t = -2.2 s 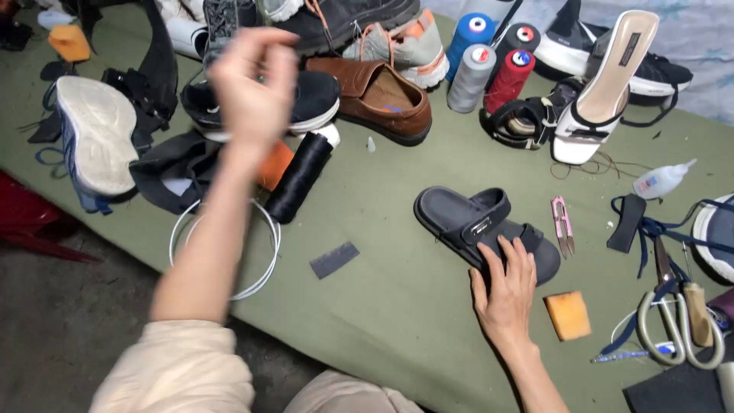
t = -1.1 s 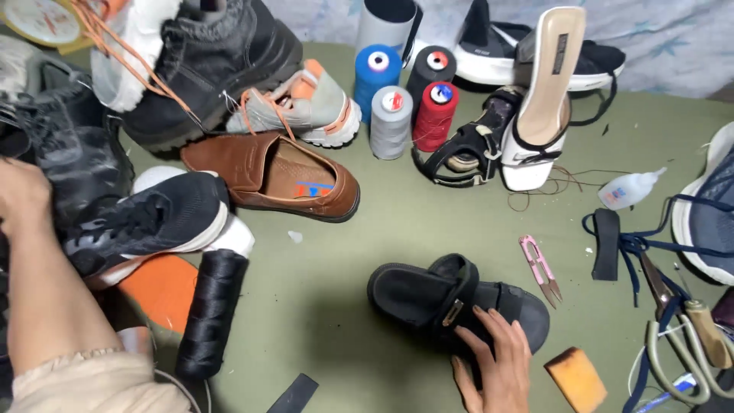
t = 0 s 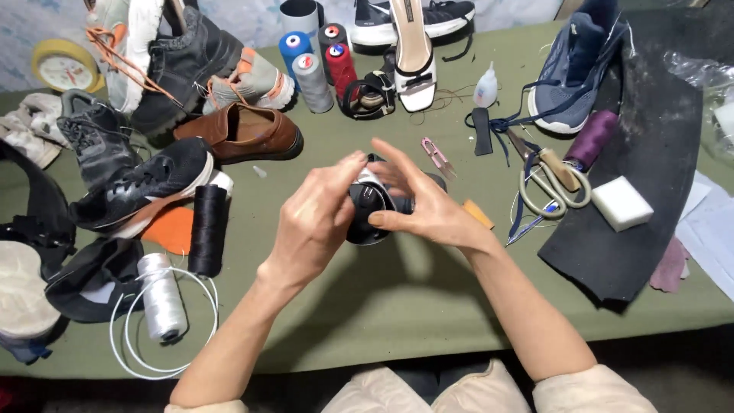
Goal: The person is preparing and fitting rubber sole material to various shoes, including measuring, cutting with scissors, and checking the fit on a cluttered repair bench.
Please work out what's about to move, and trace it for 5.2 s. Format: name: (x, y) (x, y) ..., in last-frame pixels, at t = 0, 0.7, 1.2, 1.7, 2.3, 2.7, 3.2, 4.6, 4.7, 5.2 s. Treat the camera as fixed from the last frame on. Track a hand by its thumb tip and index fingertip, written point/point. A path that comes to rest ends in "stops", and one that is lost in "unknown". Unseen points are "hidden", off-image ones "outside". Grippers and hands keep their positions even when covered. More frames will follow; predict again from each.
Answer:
black rubber sole sheet with white backing: (369, 206) (372, 163) (371, 119) (353, 121) (365, 126) (353, 132) (293, 160) (352, 190) (363, 177) (391, 155)
left hand: (338, 188)/(358, 158) (323, 202)/(309, 176) (294, 139)/(303, 127) (270, 130)/(301, 124) (283, 132)/(305, 127) (276, 141)/(294, 133) (254, 142)/(280, 149) (376, 178)/(373, 189) (379, 198)/(380, 185) (355, 209)/(365, 191)
right hand: (369, 228)/(380, 138) (409, 160)/(407, 127) (446, 127)/(443, 116) (440, 129)/(432, 122) (446, 132)/(438, 127) (427, 149)/(426, 143) (363, 212)/(353, 189) (379, 147)/(377, 159) (399, 128)/(397, 150) (447, 98)/(441, 106)

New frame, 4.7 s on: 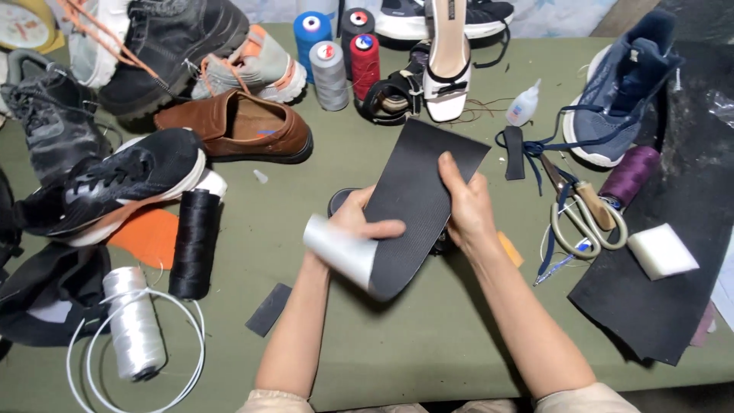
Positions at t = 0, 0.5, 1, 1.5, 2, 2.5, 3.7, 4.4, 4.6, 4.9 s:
black rubber sole sheet with white backing: (404, 212) (435, 189) (314, 240) (289, 226) (304, 225) (330, 173) (318, 169) (321, 171) stops
white high-heeled sandal: (447, 60) (447, 60) (447, 60) (455, 28) (484, 37) (485, 181) (460, 229) (461, 222) (464, 215) (452, 228)
left hand: (413, 232)/(411, 214) (379, 238)/(392, 218) (329, 181)/(329, 166) (350, 185)/(364, 165) (315, 219)/(342, 180) (344, 174)/(348, 156) (339, 173)/(328, 166) (336, 174)/(331, 165) (336, 174)/(328, 159) (331, 172)/(327, 151)
right hand: (442, 152)/(436, 176) (504, 123)/(491, 129) (518, 43)/(523, 22) (424, 56)/(486, 8) (469, 59)/(492, 25) (518, 189)/(457, 168) (485, 216)/(435, 228) (475, 205)/(437, 215) (476, 213)/(459, 203) (458, 221)/(448, 210)

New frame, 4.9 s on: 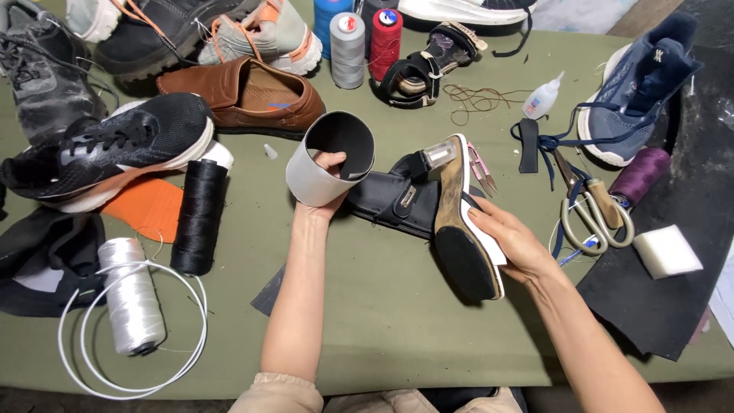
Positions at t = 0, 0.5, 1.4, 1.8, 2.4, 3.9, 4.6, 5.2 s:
black rubber sole sheet with white backing: (330, 157) (334, 160) (340, 153) (344, 146) (388, 112) (401, 139) (398, 149) (410, 120)
white high-heeled sandal: (462, 218) (454, 220) (461, 225) (467, 237) stops
left hand: (342, 153)/(339, 131) (350, 149)/(346, 132) (341, 146)/(334, 126) (341, 139)/(332, 120) (361, 164)/(358, 137) (239, 150)/(310, 137) (326, 154)/(306, 108) (397, 169)/(329, 107)
right hand: (470, 211)/(458, 200) (468, 217)/(462, 198) (471, 211)/(470, 192) (393, 180)/(393, 134) (456, 60)/(445, 59) (491, 140)/(484, 134) (476, 171)/(467, 169) (453, 128)/(460, 130)

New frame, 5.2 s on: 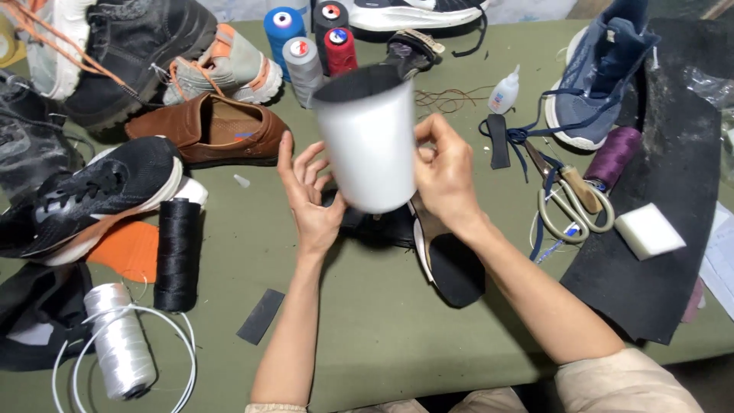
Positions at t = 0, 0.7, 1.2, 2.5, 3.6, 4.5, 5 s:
black rubber sole sheet with white backing: (367, 138) (299, 151) (308, 152) (333, 173) (352, 150) (320, 140) (355, 129)
left hand: (362, 188)/(285, 136) (247, 166)/(284, 143) (262, 162)/(296, 156) (220, 180)/(247, 149) (270, 169)/(237, 144) (219, 183)/(253, 141) (268, 168)/(271, 151)
right hand: (410, 140)/(419, 141) (412, 153)/(405, 160) (417, 155)/(412, 154) (433, 162)/(423, 172) (457, 151)/(456, 128) (411, 140)/(431, 87) (449, 150)/(439, 113)

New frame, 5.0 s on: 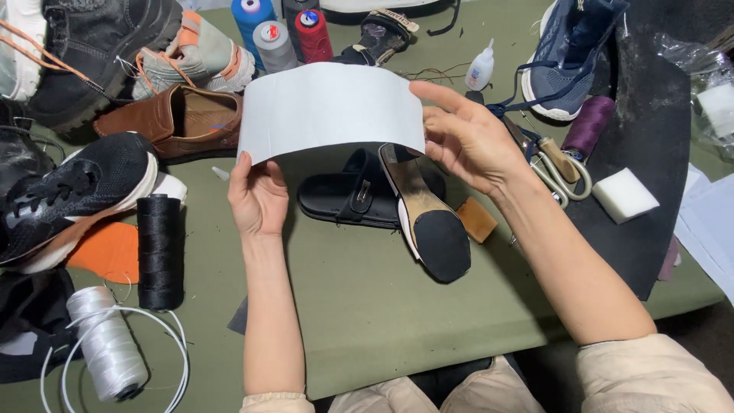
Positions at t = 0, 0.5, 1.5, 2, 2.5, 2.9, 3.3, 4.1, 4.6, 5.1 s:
black rubber sole sheet with white backing: (330, 109) (295, 117) (288, 121) (281, 126) (280, 127) (280, 127) (283, 129) stops
left hand: (245, 156)/(248, 138) (251, 169)/(225, 124) (352, 111)/(348, 108) (350, 117)/(346, 114) (349, 120)/(345, 117) (352, 122)/(349, 121) (351, 122)/(352, 125) (353, 128)/(351, 129) stops
right hand: (425, 123)/(413, 87) (388, 127)/(386, 145) (358, 131)/(357, 104) (355, 130)/(352, 113) (354, 132)/(351, 115) (355, 118)/(354, 116) (357, 121)/(355, 117) (360, 124)/(357, 121) stops

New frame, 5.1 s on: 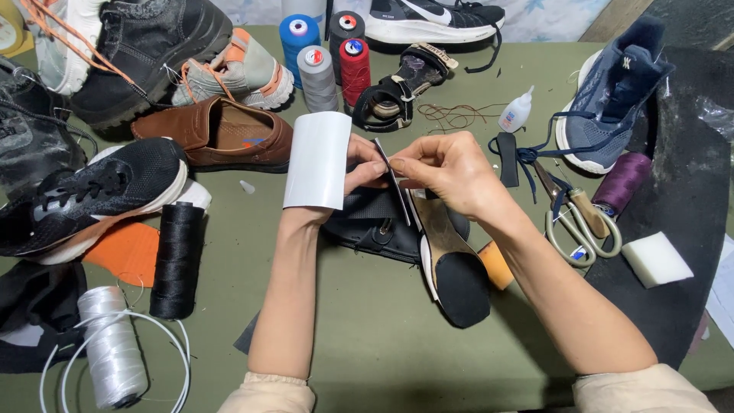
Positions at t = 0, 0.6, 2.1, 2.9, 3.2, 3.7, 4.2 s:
left hand: (391, 168)/(388, 167) (386, 171)/(381, 167) (388, 172)/(384, 177) (382, 175)/(379, 175) (382, 182)/(378, 179) stops
right hand: (394, 165)/(390, 162) (391, 166)/(389, 163) (388, 168)/(387, 170) (391, 174)/(387, 173) (391, 179)/(386, 175) (390, 177)/(385, 174) (386, 182)/(386, 178)

